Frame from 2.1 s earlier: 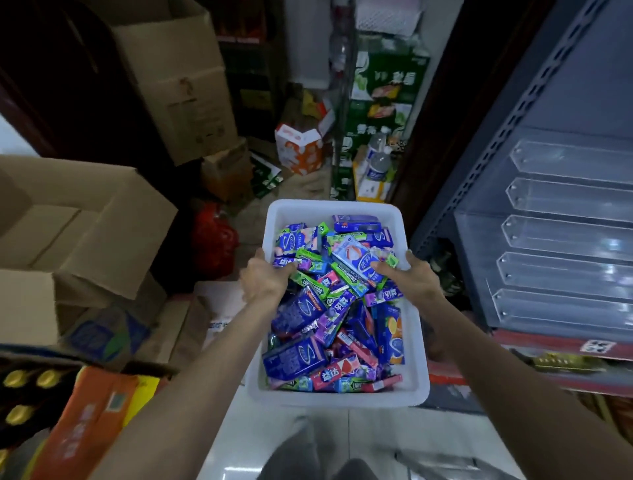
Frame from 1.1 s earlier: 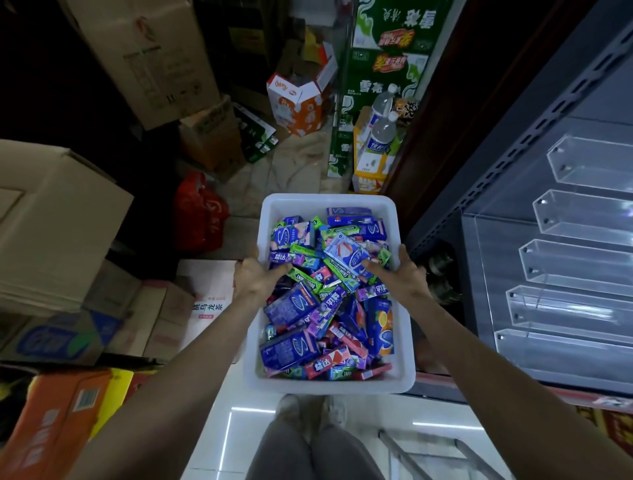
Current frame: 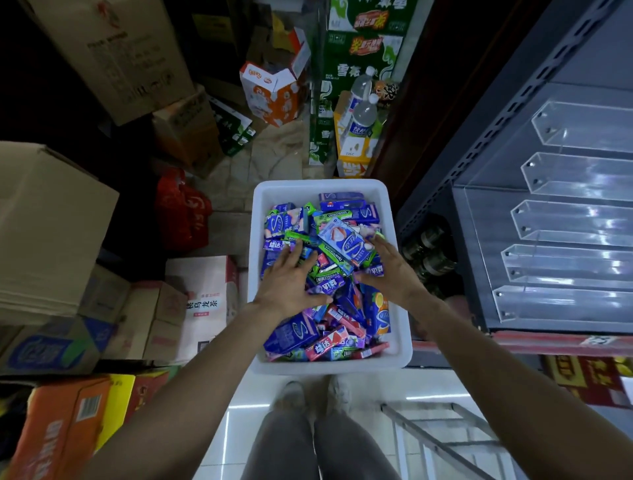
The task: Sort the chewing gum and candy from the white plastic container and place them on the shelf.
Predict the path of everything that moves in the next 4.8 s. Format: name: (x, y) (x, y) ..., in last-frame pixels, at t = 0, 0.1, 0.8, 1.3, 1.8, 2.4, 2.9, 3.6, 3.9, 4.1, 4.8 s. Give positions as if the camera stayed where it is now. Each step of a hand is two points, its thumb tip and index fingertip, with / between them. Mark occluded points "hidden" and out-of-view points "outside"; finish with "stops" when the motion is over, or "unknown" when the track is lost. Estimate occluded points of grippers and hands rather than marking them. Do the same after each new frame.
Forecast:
light blue lychee gum pack: (344, 241) (344, 241) (342, 247) (327, 262) (316, 280) (316, 260) (446, 146) (559, 65) (549, 73) (559, 76) (566, 97)
orange and blue gum pack: (377, 312) (377, 312) (377, 312) (377, 312) (361, 300) (371, 269) (494, 166) (624, 73) (571, 104) (573, 103) (580, 82)
left hand: (330, 298)/(315, 247) (330, 298)/(316, 248) (344, 261)/(345, 211) (332, 259)/(321, 243) (326, 286)/(312, 284) (329, 269)/(315, 264) (495, 147)/(471, 82) outside (628, 57)/outside outside (622, 89)/outside
right hand: (353, 273)/(371, 235) (353, 269)/(370, 236) (354, 259)/(357, 249) (377, 277)/(370, 257) (382, 310)/(365, 274) (399, 283)/(418, 266) (564, 190)/(558, 142) outside (619, 95)/outside (615, 93)/(630, 63) outside

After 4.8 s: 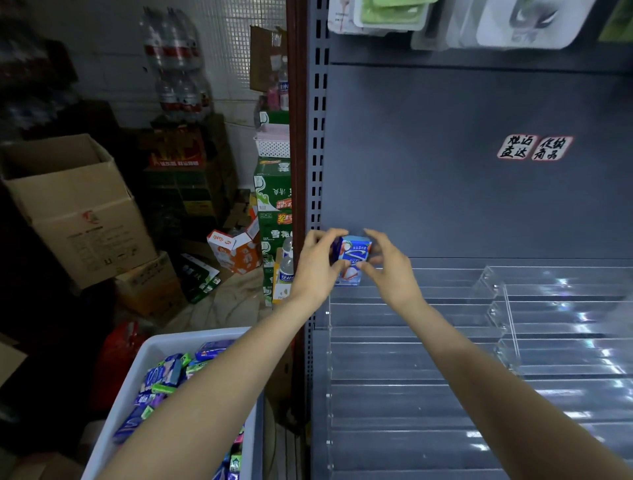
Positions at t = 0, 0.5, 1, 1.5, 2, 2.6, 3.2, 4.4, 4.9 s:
light blue lychee gum pack: hidden hidden hidden hidden hidden (201, 392) (194, 393) (174, 372) (161, 366)
left hand: (345, 262)/(347, 232) (342, 256)/(341, 233) (329, 262)/(330, 245) (178, 353)/(182, 343) (186, 412)/(178, 381) (194, 413)/(181, 385) (170, 405)/(164, 387) (171, 354)/(177, 361) (159, 359)/(156, 359)
right hand: (359, 263)/(363, 232) (360, 268)/(357, 240) (353, 268)/(356, 246) (227, 349)/(227, 337) (203, 392)/(205, 363) (199, 394)/(205, 374) (202, 384)/(204, 371) (180, 375)/(177, 365) (212, 356)/(217, 335)

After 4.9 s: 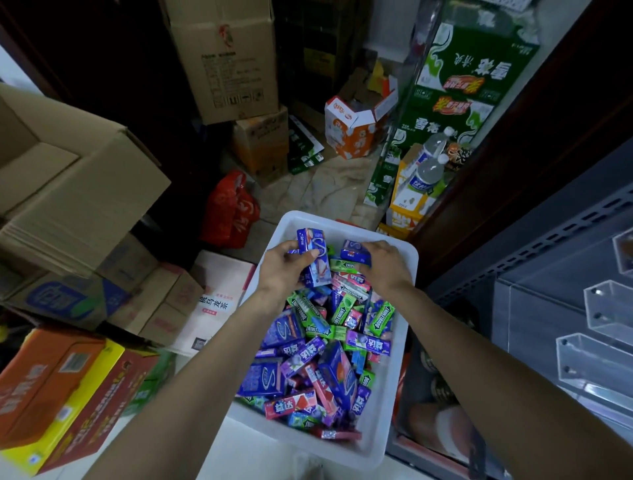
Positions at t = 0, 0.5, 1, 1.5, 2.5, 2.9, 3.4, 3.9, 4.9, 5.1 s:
light blue lychee gum pack: (315, 257) (326, 249) (618, 250) outside outside outside outside outside stops
pink and blue gum pack: (356, 253) (372, 241) outside outside outside outside stops
left hand: (317, 250)/(311, 247) (321, 241)/(315, 218) (623, 232)/outside outside outside outside outside (604, 283)/(589, 252) (316, 275)/(316, 239) (324, 267)/(321, 234)
right hand: (358, 261)/(364, 238) (384, 241)/(386, 227) outside outside outside outside outside outside (360, 277)/(357, 259) (373, 274)/(365, 248)

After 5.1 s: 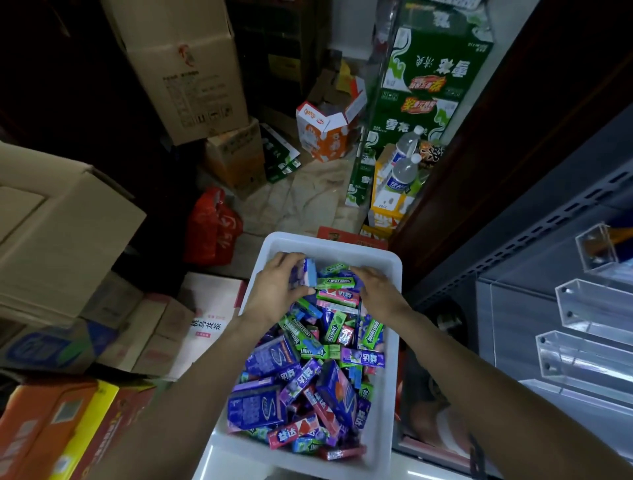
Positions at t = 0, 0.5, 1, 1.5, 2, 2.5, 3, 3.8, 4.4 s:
blue floral peach gum pack: (305, 274) (304, 276) (373, 217) outside outside outside outside outside outside
pink and blue gum pack: (360, 282) (354, 285) (456, 252) outside outside outside outside hidden hidden
left hand: (312, 287)/(305, 254) (306, 270)/(295, 260) (349, 205)/(346, 225) outside outside outside outside outside outside
right hand: (360, 286)/(350, 261) (359, 284)/(361, 269) (458, 230)/(459, 201) outside outside outside outside outside outside

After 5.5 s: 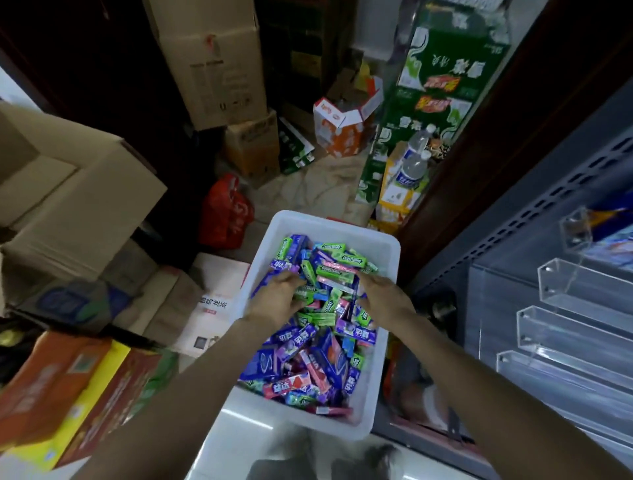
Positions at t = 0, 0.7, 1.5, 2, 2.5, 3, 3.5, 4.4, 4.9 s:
pink and blue gum pack: hidden (307, 255) (335, 221) (602, 172) outside outside outside outside outside
blue floral peach gum pack: hidden (365, 287) (402, 227) outside outside outside outside stops
left hand: (302, 299)/(304, 277) (306, 255)/(308, 243) (323, 203)/(315, 192) (576, 172)/(572, 176) outside outside outside outside outside
right hand: (359, 295)/(360, 264) (354, 274)/(356, 265) (417, 226)/(410, 222) outside outside outside outside outside outside

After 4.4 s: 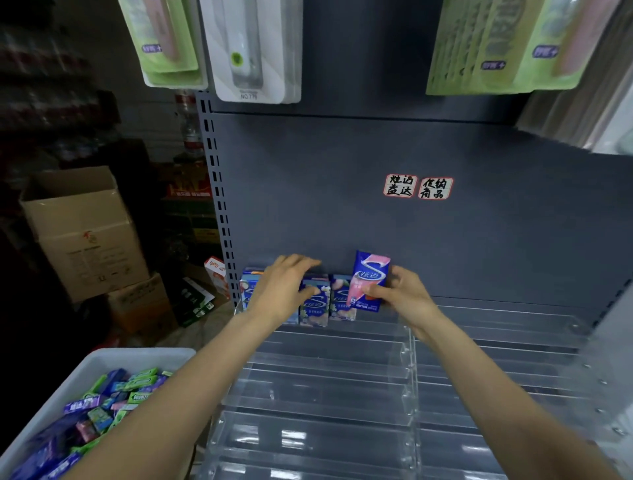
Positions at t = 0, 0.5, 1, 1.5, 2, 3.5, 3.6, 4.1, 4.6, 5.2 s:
pink and blue gum pack: (368, 281) (346, 303) stops
red and blue watermelon gum pack: hidden hidden hidden hidden (59, 420) (75, 387) (72, 380) (126, 306) (282, 301) (331, 294)
purple blueberry gum pack: hidden hidden hidden hidden hidden (140, 379) (139, 368) (171, 291) (340, 304) (373, 297)
left hand: (318, 283)/(319, 253) (311, 280)/(315, 263) (308, 281)/(307, 261) (139, 329)/(143, 318) (51, 431)/(67, 407) (65, 375)/(79, 368) (63, 366)/(77, 360) (104, 285)/(116, 281) (269, 278)/(275, 268) (321, 271)/(322, 261)
right hand: (363, 289)/(368, 275) (347, 306)/(358, 281) (346, 294)/(359, 259) (159, 336)/(158, 333) (109, 416)/(129, 386) (139, 380)/(154, 369) (143, 362)/(157, 349) (176, 300)/(180, 288) (339, 300)/(344, 287) (373, 298)/(377, 289)

